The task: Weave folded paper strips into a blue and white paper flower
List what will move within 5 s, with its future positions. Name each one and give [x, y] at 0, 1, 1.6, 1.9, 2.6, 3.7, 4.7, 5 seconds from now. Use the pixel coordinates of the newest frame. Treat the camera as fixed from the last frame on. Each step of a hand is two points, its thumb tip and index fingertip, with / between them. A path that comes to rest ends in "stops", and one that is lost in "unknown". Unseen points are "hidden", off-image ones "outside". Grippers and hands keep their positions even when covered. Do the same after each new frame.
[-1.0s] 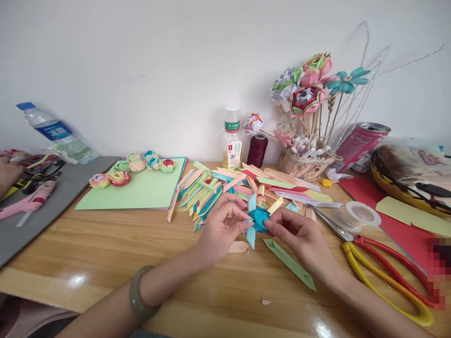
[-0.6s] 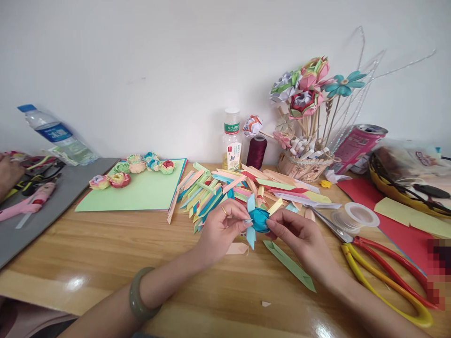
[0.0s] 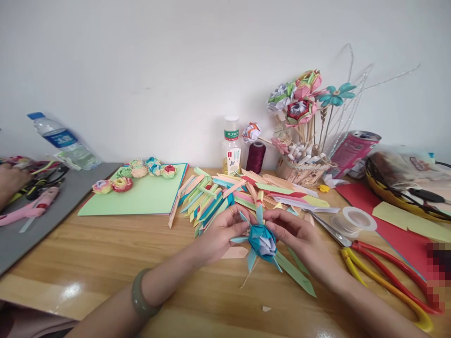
blue and white paper flower: [262, 241] [259, 257] [252, 250] [254, 248] [253, 254] [251, 251] [250, 252] [255, 247]
left hand: [252, 223]/[250, 223] [259, 233]/[250, 230] [257, 234]/[250, 230] [259, 241]/[253, 239] [260, 240]/[256, 238] [252, 234]/[250, 232] [251, 236]/[252, 236] [254, 237]/[256, 234]
right hand: [265, 223]/[260, 221] [258, 231]/[267, 238] [258, 233]/[259, 234] [272, 246]/[261, 246] [263, 237]/[264, 241] [256, 237]/[256, 238] [260, 241]/[259, 247] [266, 235]/[259, 238]

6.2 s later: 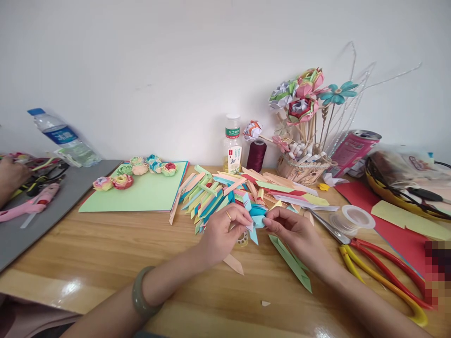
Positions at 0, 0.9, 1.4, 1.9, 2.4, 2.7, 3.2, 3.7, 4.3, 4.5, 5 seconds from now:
blue and white paper flower: [256, 218] [257, 218] [260, 230] [257, 237] [256, 237] [255, 238] [259, 248] [256, 252] [256, 251] [257, 250] [253, 252]
left hand: [249, 224]/[249, 230] [247, 216]/[240, 217] [252, 220]/[249, 216] [252, 228]/[257, 224] [253, 228]/[257, 228] [252, 229]/[256, 229] [253, 236]/[254, 234] [259, 238]/[252, 233] [260, 235]/[253, 232] [258, 235]/[252, 230] [252, 238]/[250, 233]
right hand: [263, 220]/[266, 227] [277, 210]/[277, 218] [262, 224]/[259, 212] [261, 234]/[255, 225] [262, 235]/[261, 229] [262, 236]/[260, 230] [259, 238]/[268, 242] [255, 238]/[259, 237] [254, 235]/[256, 234] [253, 234]/[255, 234] [251, 238]/[254, 240]

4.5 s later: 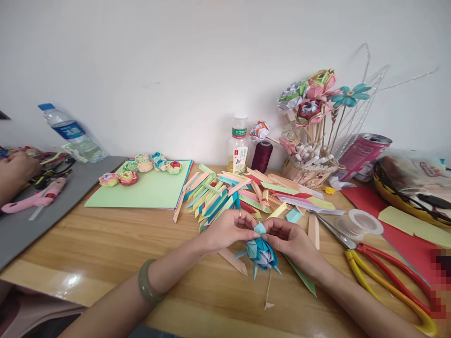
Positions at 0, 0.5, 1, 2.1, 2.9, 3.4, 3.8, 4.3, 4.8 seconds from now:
blue and white paper flower: [262, 252] [258, 253] [258, 252] [262, 223] [260, 222] [259, 222] [261, 221] [261, 219] [269, 236]
left hand: [265, 236]/[257, 231] [257, 239]/[255, 234] [252, 237]/[254, 231] [256, 226]/[259, 229] [253, 223]/[255, 227] [253, 227]/[258, 232] [253, 226]/[258, 231] [252, 220]/[250, 222] [261, 221]/[252, 222]
right hand: [259, 236]/[260, 235] [256, 239]/[259, 241] [260, 238]/[261, 242] [269, 225]/[272, 233] [271, 216]/[269, 223] [265, 225]/[267, 227] [268, 223]/[273, 232] [276, 215]/[277, 222] [269, 221]/[260, 223]

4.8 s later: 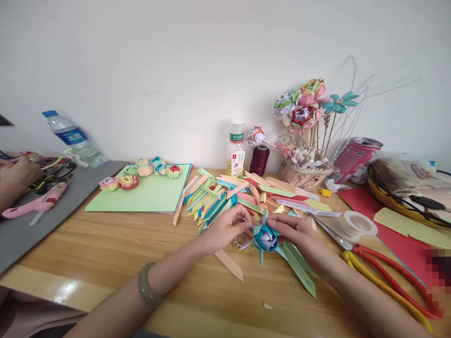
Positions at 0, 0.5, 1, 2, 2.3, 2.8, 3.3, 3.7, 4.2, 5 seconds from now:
blue and white paper flower: [266, 238] [260, 247] [260, 248] [261, 247] [261, 248] [264, 245] [263, 254] [260, 253] stops
left hand: [258, 223]/[250, 224] [260, 228]/[260, 221] [258, 230]/[262, 222] [257, 232]/[264, 229] [258, 233]/[267, 232] [260, 237]/[259, 230] [263, 240]/[255, 234] [264, 241]/[255, 234] [262, 236]/[254, 232] [254, 236]/[257, 236]
right hand: [265, 222]/[258, 225] [259, 229]/[254, 230] [263, 230]/[257, 229] [265, 238]/[265, 236] [266, 242]/[266, 239] [269, 233]/[271, 238] [261, 235]/[263, 237] [258, 238]/[259, 239] stops

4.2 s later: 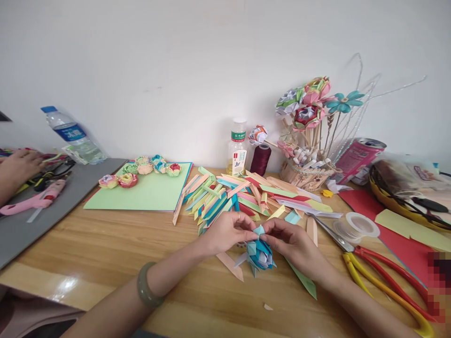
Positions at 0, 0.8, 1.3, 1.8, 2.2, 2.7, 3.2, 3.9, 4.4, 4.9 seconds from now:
blue and white paper flower: [261, 253] [258, 253] [257, 250] [260, 248] [264, 236] [256, 232] [253, 232] [253, 235] [255, 245] [267, 249]
left hand: [263, 237]/[255, 232] [255, 237]/[258, 236] [251, 234]/[257, 235] [253, 236]/[256, 225] [272, 254]/[270, 222] [260, 247]/[272, 216] [261, 224]/[260, 226] [257, 218]/[255, 222] [258, 219]/[254, 232] [266, 237]/[269, 223]
right hand: [260, 234]/[260, 238] [261, 238]/[261, 241] [262, 238]/[257, 239] [268, 236]/[261, 238] [279, 230]/[274, 232] [265, 227]/[270, 236] [261, 230]/[266, 240] [263, 235]/[271, 244] [265, 230]/[259, 227] [265, 231]/[258, 227]

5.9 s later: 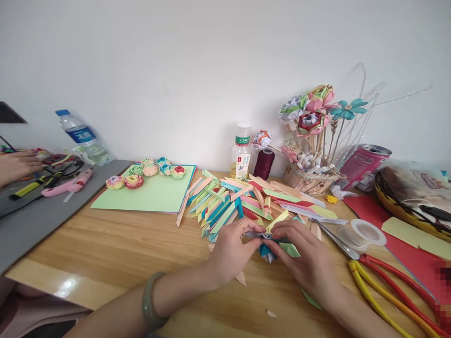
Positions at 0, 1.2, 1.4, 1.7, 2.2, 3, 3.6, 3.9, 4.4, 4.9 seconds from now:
left hand: [263, 239]/[264, 232] [270, 247]/[266, 240] [268, 241]/[263, 237] [266, 240]/[260, 233] [266, 240]/[259, 234] [266, 240]/[259, 237] [267, 241]/[262, 238] [267, 241]/[264, 238] [263, 241]/[261, 235] [259, 237]/[263, 235]

